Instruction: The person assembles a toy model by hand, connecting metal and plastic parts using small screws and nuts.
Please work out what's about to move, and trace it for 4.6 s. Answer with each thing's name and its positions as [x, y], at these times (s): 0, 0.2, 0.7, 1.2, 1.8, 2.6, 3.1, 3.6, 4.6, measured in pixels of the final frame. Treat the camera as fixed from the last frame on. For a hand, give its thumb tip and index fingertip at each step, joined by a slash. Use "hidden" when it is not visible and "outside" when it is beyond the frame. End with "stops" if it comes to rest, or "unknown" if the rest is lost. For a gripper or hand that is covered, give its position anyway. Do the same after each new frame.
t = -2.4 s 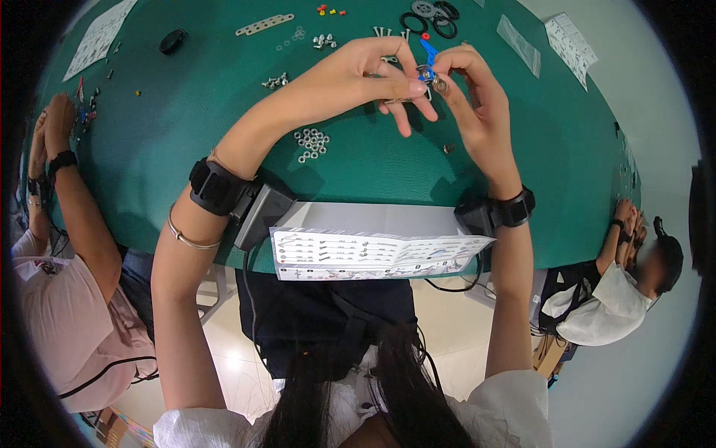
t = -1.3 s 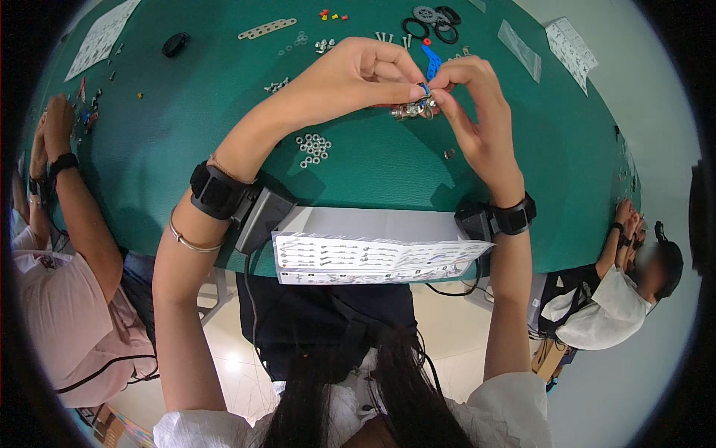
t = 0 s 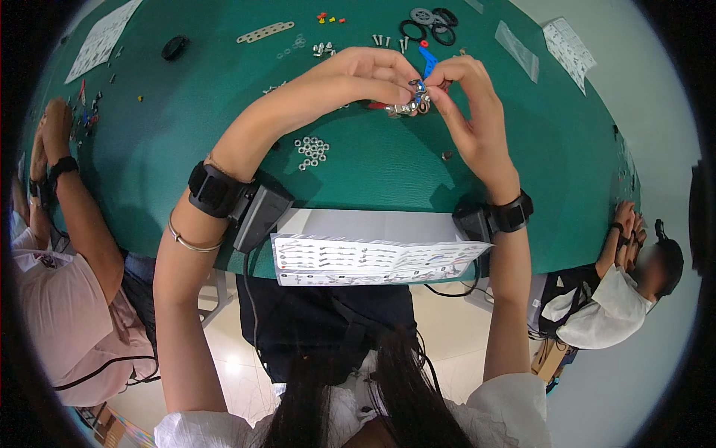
metal toy assembly with blue and red parts: [409, 102] [416, 95] [403, 89] [397, 92] [409, 61] [392, 88] [388, 85] [396, 82] [395, 93]
silver hex key: hidden hidden [403, 110] [409, 111] [416, 112] [424, 103] [428, 100] [430, 88] [424, 94]
left hand: [409, 95]/[418, 99] [410, 96]/[417, 102] [405, 93]/[407, 85] [409, 97]/[400, 96] [402, 53]/[396, 75] [400, 99]/[392, 86] [398, 100]/[393, 85] [410, 97]/[406, 86] [399, 107]/[398, 87]
right hand: [427, 95]/[431, 82] [431, 91]/[438, 78] [408, 102]/[415, 79] [417, 105]/[422, 82] [421, 118]/[431, 109] [426, 117]/[437, 104] [434, 105]/[439, 98] [437, 93]/[441, 84] [421, 101]/[430, 93]

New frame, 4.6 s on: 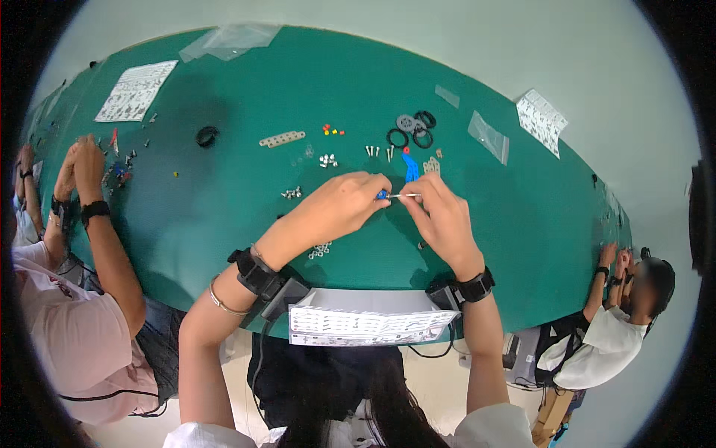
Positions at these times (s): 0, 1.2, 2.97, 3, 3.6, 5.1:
right hand: [403, 201]/[410, 194] [396, 212]/[402, 204] [401, 202]/[409, 194] [401, 202]/[408, 194] [401, 204]/[407, 199] [402, 192]/[405, 214]

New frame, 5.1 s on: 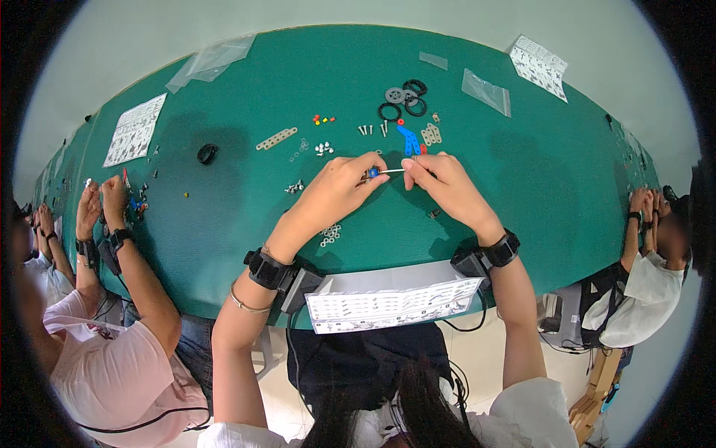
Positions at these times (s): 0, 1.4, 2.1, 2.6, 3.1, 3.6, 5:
right hand: [402, 165]/[412, 188] [407, 174]/[411, 168] [402, 178]/[409, 171] [393, 174]/[397, 170] [393, 176]/[399, 173] [396, 176]/[400, 170] [398, 173]/[404, 167]

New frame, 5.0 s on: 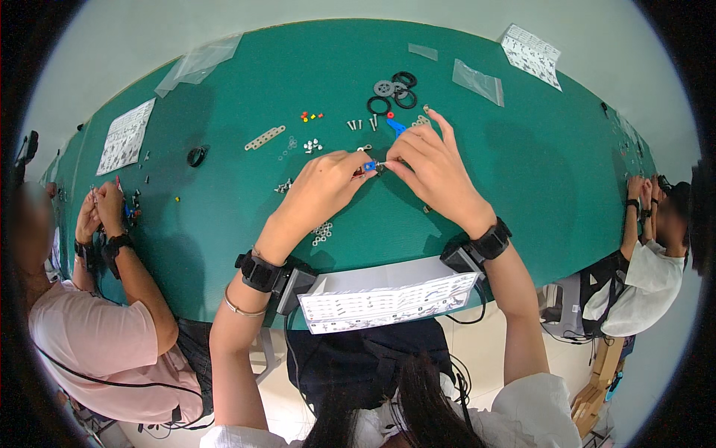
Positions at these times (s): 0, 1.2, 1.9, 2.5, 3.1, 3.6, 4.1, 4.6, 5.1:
small silver metal bracket with screw: hidden hidden hidden hidden hidden [399, 152] [394, 163] [395, 168] [390, 162]

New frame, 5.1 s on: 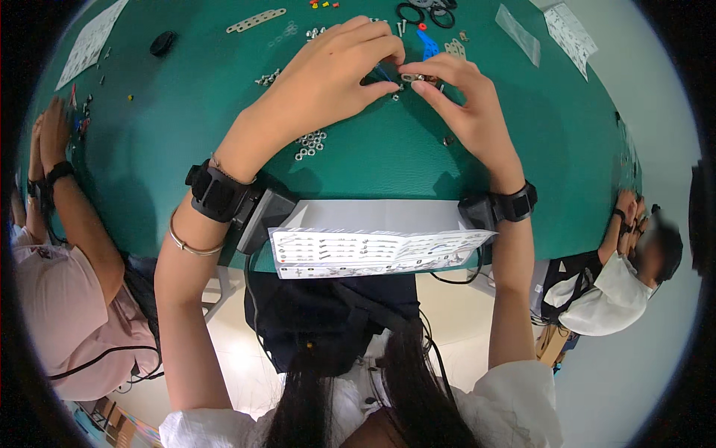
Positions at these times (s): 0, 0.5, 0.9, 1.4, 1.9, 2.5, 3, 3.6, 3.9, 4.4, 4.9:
small silver metal bracket with screw: [414, 77] [432, 63] [418, 78] [412, 75] [414, 86] [421, 79] [421, 68] hidden hidden hidden hidden
left hand: [388, 84]/[397, 59] [392, 84]/[399, 57] [396, 84]/[400, 63] [394, 82]/[395, 68] [409, 107]/[407, 79] [405, 92]/[396, 91] [407, 69]/[410, 85] [411, 74]/[420, 89] [416, 65]/[422, 86] [421, 68]/[421, 86] [423, 73]/[415, 87]
right hand: [414, 89]/[406, 70] [428, 75]/[414, 53] [417, 91]/[420, 64] [421, 84]/[425, 70] [420, 93]/[426, 78] [422, 90]/[419, 74] [426, 78]/[430, 74] [430, 82]/[431, 77] [434, 78]/[433, 71] [429, 77]/[428, 70] [428, 78]/[427, 63]

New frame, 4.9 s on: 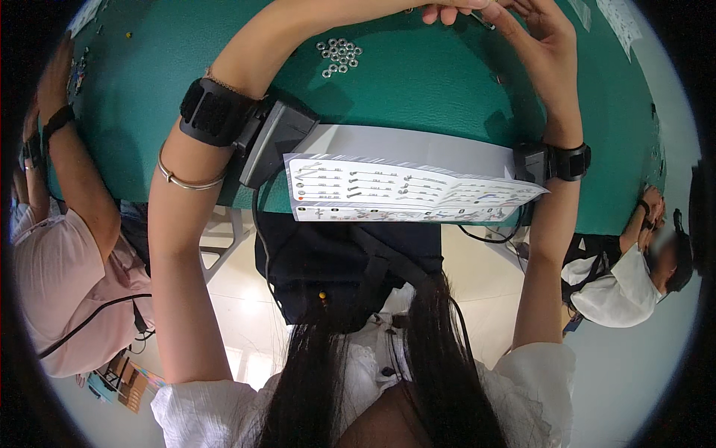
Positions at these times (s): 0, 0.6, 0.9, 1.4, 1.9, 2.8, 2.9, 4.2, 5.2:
small silver metal bracket with screw: hidden [487, 2] outside outside [485, 1] outside outside outside outside
left hand: outside/[466, 13] outside/[471, 18] outside/[472, 20] outside/[476, 17] outside outside outside outside outside

